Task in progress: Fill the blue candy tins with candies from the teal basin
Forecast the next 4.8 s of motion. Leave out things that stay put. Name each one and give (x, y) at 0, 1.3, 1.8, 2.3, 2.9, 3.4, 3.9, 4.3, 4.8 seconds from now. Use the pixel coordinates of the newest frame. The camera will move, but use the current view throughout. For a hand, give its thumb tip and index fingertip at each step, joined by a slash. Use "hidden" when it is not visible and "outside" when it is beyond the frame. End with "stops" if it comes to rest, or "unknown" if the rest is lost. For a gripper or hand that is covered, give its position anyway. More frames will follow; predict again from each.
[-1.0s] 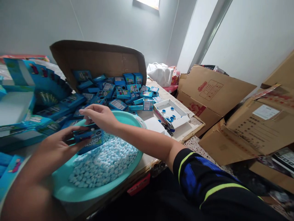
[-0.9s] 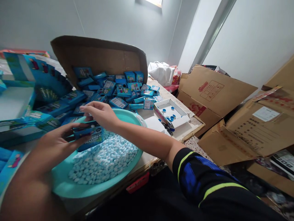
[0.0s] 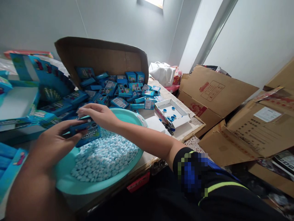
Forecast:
blue candy tin: (87, 132) (85, 132) (83, 131) (82, 129) (78, 128) (76, 126) (83, 120) (161, 110) (157, 122)
left hand: (85, 131)/(85, 122) (85, 131)/(82, 120) (85, 131)/(80, 120) (84, 129)/(77, 118) (83, 127)/(75, 118) (80, 129)/(71, 115) (89, 127)/(69, 109) (97, 135)/(95, 128) (100, 136)/(96, 129)
right hand: (69, 112)/(78, 113) (90, 115)/(87, 117) (88, 117)/(84, 119) (80, 115)/(82, 117) (67, 126)/(77, 119) (71, 133)/(72, 120) (75, 114)/(79, 110) (163, 106)/(163, 106) (178, 122)/(171, 122)

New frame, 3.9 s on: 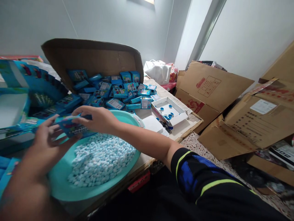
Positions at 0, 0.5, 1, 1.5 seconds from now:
blue candy tin: (77, 127) (157, 111) (154, 122) (154, 122)
left hand: (84, 134)/(63, 117) (93, 140)/(92, 134) (96, 142)/(92, 134) unknown
right hand: (67, 121)/(71, 117) (159, 106)/(159, 106) (175, 121)/(169, 122) (177, 124)/(173, 128)

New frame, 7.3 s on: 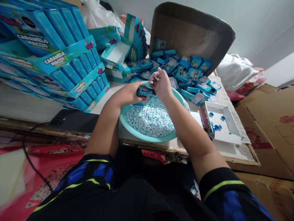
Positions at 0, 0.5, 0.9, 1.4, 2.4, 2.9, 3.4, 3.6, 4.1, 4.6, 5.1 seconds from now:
blue candy tin: (145, 94) (145, 93) (145, 92) (140, 85) (202, 114) (202, 113) (202, 113) (202, 113) (203, 109) (173, 76) (171, 74)
left hand: (149, 101)/(149, 88) (148, 100)/(147, 86) (147, 98)/(145, 85) (144, 88)/(138, 72) (152, 102)/(151, 95) (174, 111)/(174, 108) (169, 115)/(169, 110) (167, 115)/(167, 113) (171, 92)/(175, 93) unknown
right hand: (160, 61)/(152, 74) (162, 61)/(153, 74) (161, 61)/(153, 74) (139, 74)/(143, 74) (202, 113)/(217, 106) (231, 134)/(237, 131) (229, 133)/(229, 130) (229, 133)/(230, 131) (198, 112)/(203, 105) (178, 82)/(175, 69) (170, 81)/(181, 66)

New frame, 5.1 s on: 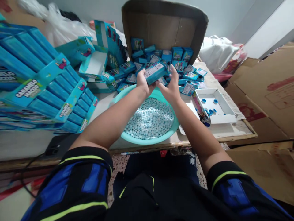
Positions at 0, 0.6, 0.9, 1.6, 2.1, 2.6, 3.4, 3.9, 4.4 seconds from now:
blue candy tin: (155, 73) (159, 74) (162, 78) (163, 78) (158, 74) (158, 77) (162, 78) (194, 75) (199, 105)
left hand: (145, 68)/(152, 67) (148, 68)/(158, 68) (152, 74)/(162, 74) (153, 72)/(161, 74) (151, 65)/(154, 71) (154, 61)/(156, 71) (159, 63)/(158, 74) (166, 75)/(164, 85) (165, 110)/(163, 105)
right hand: (156, 81)/(163, 63) (160, 73)/(167, 63) (160, 72)/(167, 64) (163, 70)/(170, 66) (164, 76)/(159, 69) (160, 85)/(157, 71) (160, 82)/(161, 73) (193, 82)/(193, 77) (203, 111)/(208, 104)

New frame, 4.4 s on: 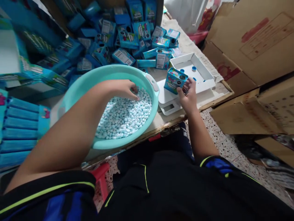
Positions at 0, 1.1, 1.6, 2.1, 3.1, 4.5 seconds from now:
blue candy tin: (175, 81) (175, 81) (175, 81) (126, 51) (105, 58) (118, 86)
left hand: (140, 98)/(136, 93) (138, 94)/(135, 91) (134, 91)/(133, 89) (131, 72)/(128, 56) (115, 56)/(100, 48) (119, 90)/(117, 81)
right hand: (180, 87)/(185, 77) (190, 89)/(190, 86) (183, 90)/(193, 78) unknown

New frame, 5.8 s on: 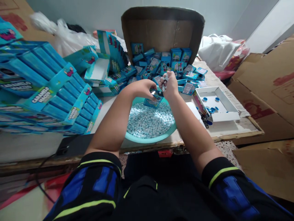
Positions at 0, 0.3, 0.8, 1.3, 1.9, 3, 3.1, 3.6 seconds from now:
blue candy tin: (153, 99) (153, 99) (153, 98) (152, 97) (152, 97) (149, 93) (150, 92) (150, 90)
left hand: (157, 101)/(156, 93) (156, 100)/(155, 94) (155, 100)/(154, 93) (156, 99)/(154, 93) (155, 99)/(155, 93) (153, 95)/(152, 86) (153, 94)/(152, 87) (153, 92)/(151, 85)
right hand: (168, 64)/(165, 76) (165, 64)/(164, 76) (165, 63)/(162, 75) (164, 64)/(162, 75) (162, 65)/(161, 74) (160, 72)/(159, 73) (158, 79)/(158, 75) (154, 83)/(153, 78)

